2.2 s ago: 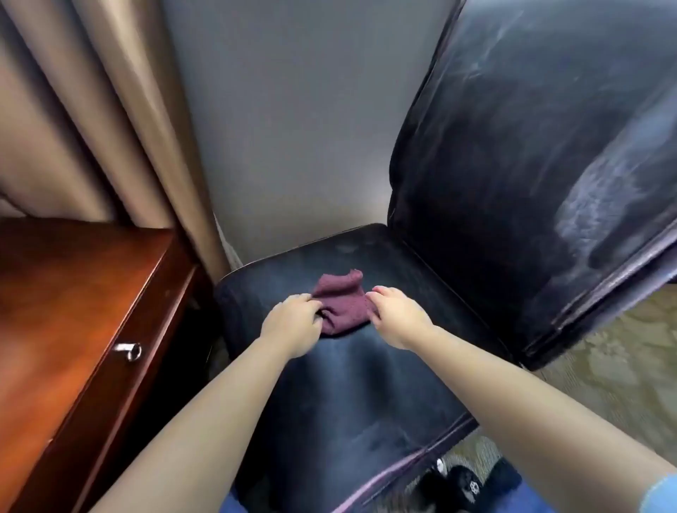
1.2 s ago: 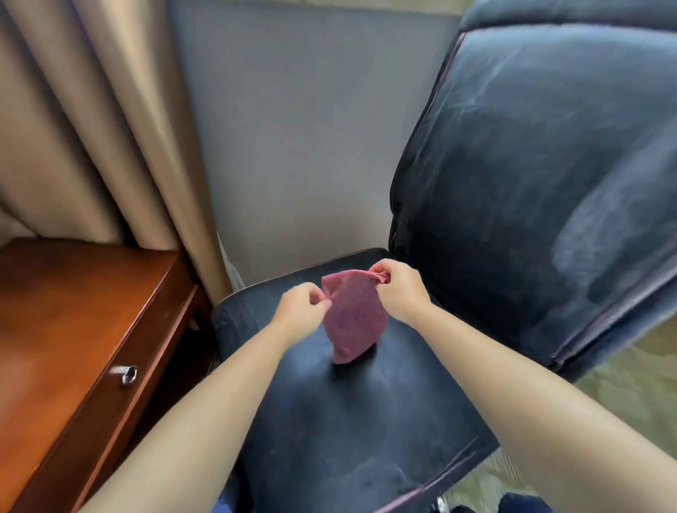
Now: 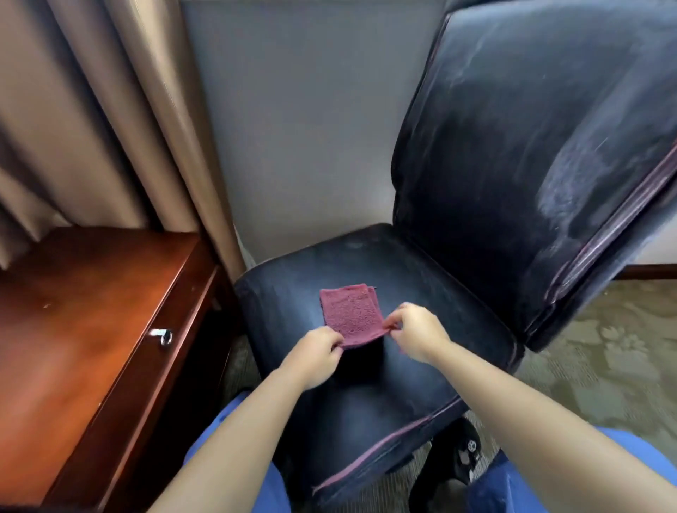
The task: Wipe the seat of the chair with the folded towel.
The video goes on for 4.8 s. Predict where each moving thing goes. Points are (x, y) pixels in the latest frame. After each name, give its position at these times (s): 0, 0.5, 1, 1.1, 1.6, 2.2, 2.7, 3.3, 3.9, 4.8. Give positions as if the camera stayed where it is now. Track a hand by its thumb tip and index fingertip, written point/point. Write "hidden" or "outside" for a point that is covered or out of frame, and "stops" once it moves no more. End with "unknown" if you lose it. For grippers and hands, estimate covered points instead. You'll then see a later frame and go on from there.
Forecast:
small maroon towel: (352, 314) (356, 315) (356, 313) (354, 314) (348, 324) (362, 328) (381, 361) (397, 399) (407, 424) (404, 457)
left hand: (340, 342)/(343, 340) (332, 296)/(331, 297) (327, 291)/(333, 279) (324, 297)/(332, 283) (316, 331)/(332, 312) (310, 352)/(301, 331) (299, 410)/(315, 375) (307, 438)/(329, 388) (332, 465)/(332, 396) (345, 440)/(336, 396)
right hand: (394, 329)/(380, 327) (375, 290)/(373, 290) (377, 286)/(371, 283) (382, 295)/(374, 291) (372, 334)/(360, 333) (341, 343)/(331, 324) (360, 374)/(345, 348) (381, 406)/(357, 379) (406, 456)/(380, 442) (389, 476)/(394, 483)

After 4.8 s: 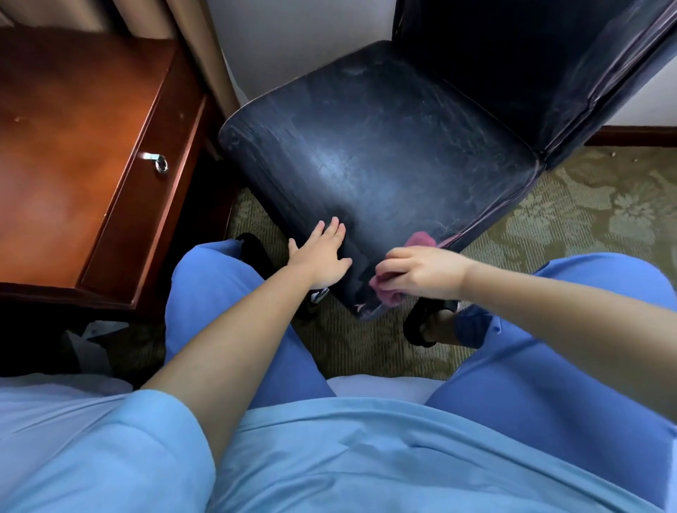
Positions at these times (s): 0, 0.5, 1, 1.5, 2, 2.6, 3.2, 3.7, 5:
small maroon towel: (404, 269) (376, 290) (383, 280) (385, 286) (431, 253) (427, 244) (397, 256) (434, 235) (440, 236)
left hand: (349, 257)/(340, 222) (350, 256)/(340, 221) (350, 253)/(338, 219) (361, 257)/(336, 217) (378, 269)/(380, 221) (382, 292)/(381, 219) (370, 292)/(382, 219) (378, 278)/(386, 210) (370, 246)/(406, 202)
right hand: (388, 282)/(392, 289) (364, 322)/(369, 322) (368, 299)/(364, 304) (385, 290)/(382, 287) (428, 255)/(427, 242) (427, 245)/(419, 234) (401, 266)/(390, 253) (440, 238)/(435, 222) (443, 239)/(435, 223)

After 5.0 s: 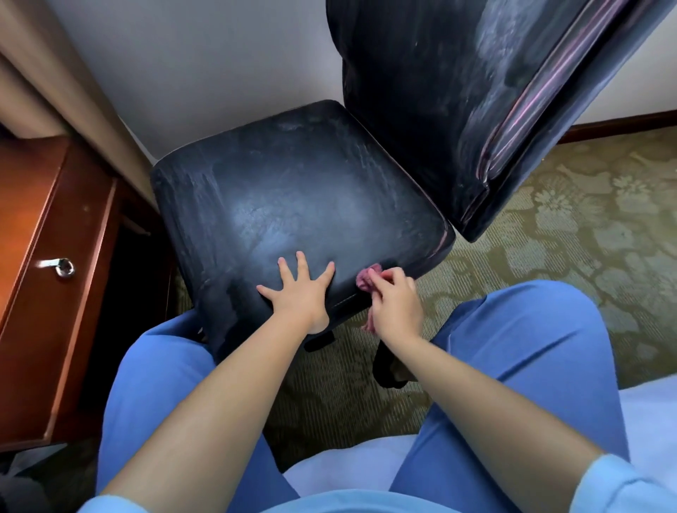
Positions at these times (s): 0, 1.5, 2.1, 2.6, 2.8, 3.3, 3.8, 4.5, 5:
small maroon towel: (371, 286) (434, 256) (457, 228) (442, 199) (453, 181) (449, 186) (435, 192) (438, 189) (428, 180)
left hand: (303, 312)/(331, 258) (395, 283)/(392, 232) (420, 244)/(413, 206) (416, 203)/(410, 187) (421, 196)/(417, 180) (413, 198)/(414, 194) (402, 189)/(401, 180) (387, 188)/(381, 180) (381, 185)/(381, 180)
right hand: (374, 288)/(365, 273) (454, 233)/(452, 230) (449, 213)/(447, 206) (451, 203)/(445, 192) (460, 180)/(451, 168) (457, 192)/(444, 182) (440, 205)/(439, 191) (423, 187)/(422, 183) (413, 173)/(411, 173)

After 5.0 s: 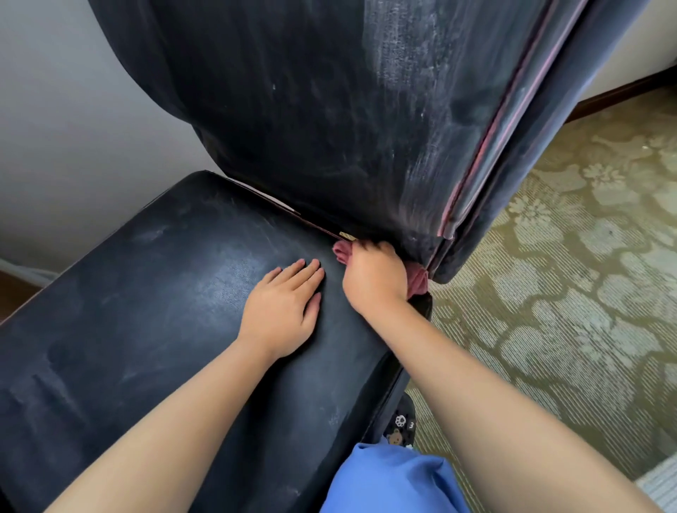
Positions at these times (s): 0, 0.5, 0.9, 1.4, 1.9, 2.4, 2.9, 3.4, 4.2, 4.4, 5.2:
small maroon towel: (381, 265) (362, 253) (354, 250) (337, 242) (334, 242) (321, 237) (297, 220) (266, 200) (242, 197) (238, 186) (235, 182)
left hand: (316, 293)/(317, 277) (292, 280)/(292, 260) (282, 281)/(289, 259) (258, 260)/(247, 241) (249, 257)/(257, 238) (234, 247)/(233, 224) (225, 243)/(231, 220) (202, 230)/(202, 211) (176, 228)/(180, 216) (171, 226)/(172, 215) (162, 223)/(159, 218)
right hand: (359, 261)/(357, 256) (334, 246)/(335, 228) (329, 239)/(328, 224) (314, 246)/(309, 217) (315, 243)/(306, 212) (296, 238)/(292, 209) (272, 218)/(267, 195) (242, 198)/(239, 180) (219, 202)/(211, 176) (215, 183)/(212, 167) (214, 180)/(211, 166)

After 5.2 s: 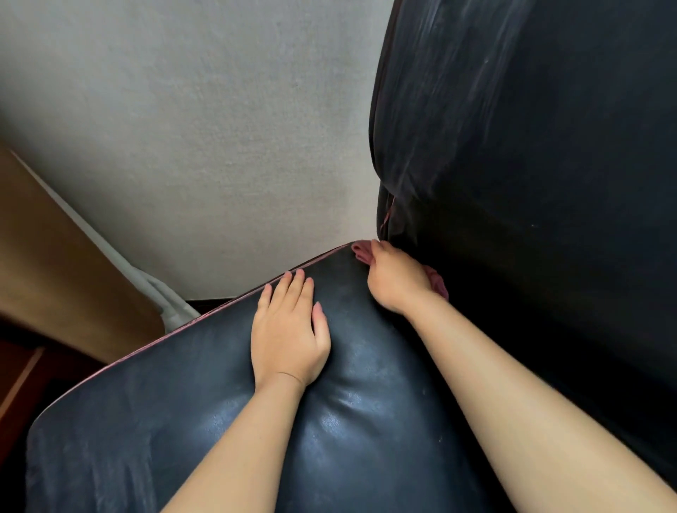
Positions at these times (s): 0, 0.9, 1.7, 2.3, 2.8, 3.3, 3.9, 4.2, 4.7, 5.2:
small maroon towel: (399, 269) (371, 255) (371, 256) (362, 248) (351, 256) (308, 270) (317, 258) (287, 277) (206, 325) (202, 336)
left hand: (314, 304)/(304, 289) (310, 304)/(294, 280) (310, 303)/(297, 287) (310, 301)/(299, 287) (279, 329)/(278, 305) (252, 353)/(261, 323) (229, 356)/(233, 339) (198, 369)/(210, 360) (120, 440)/(145, 411) (102, 430)/(131, 405)
right hand: (378, 260)/(374, 240) (348, 251)/(331, 236) (349, 260)/(333, 238) (346, 248)/(324, 240) (332, 262)/(308, 248) (277, 289)/(259, 269) (292, 269)/(270, 258) (257, 285)/(241, 274) (181, 346)/(162, 331) (162, 355)/(154, 336)

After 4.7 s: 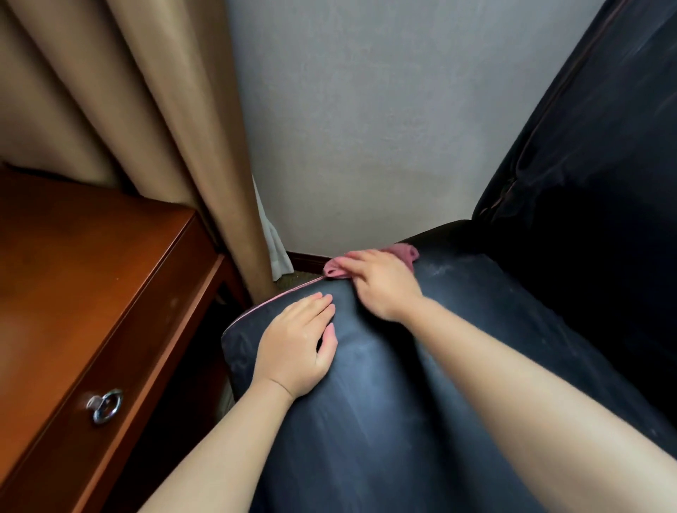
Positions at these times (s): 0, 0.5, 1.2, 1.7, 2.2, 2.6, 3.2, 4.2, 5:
small maroon towel: (372, 261) (370, 268) (363, 278) (345, 277) (339, 270) (323, 280) (272, 297) (278, 285) (313, 288)
left hand: (327, 322)/(331, 311) (313, 313)/(319, 304) (288, 303)/(269, 279) (263, 301)/(248, 288) (215, 320)/(202, 310) (203, 335)/(191, 335) (218, 366)/(189, 344) (220, 361)/(201, 343) (239, 335)/(231, 311)
right hand: (355, 272)/(335, 259) (343, 275)/(330, 261) (331, 285)/(321, 265) (315, 284)/(306, 273) (310, 276)/(299, 271) (292, 291)/(285, 286) (252, 314)/(235, 309) (247, 299)/(238, 307) (293, 299)/(275, 287)

